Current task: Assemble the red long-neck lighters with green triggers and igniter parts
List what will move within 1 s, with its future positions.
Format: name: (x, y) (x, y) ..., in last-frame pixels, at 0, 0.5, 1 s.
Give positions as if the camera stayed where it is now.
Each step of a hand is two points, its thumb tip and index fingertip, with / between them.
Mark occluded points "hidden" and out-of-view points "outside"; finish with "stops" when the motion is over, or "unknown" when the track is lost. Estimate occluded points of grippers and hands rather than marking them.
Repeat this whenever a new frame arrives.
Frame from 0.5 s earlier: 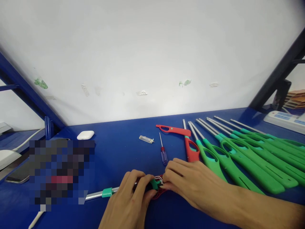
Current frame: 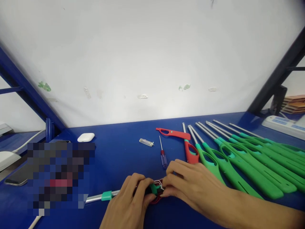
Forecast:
left hand: (143, 191)/(153, 184) (148, 193)/(154, 187) (153, 190)/(157, 181)
right hand: (160, 193)/(165, 189) (159, 193)/(169, 189) (161, 197)/(169, 194)

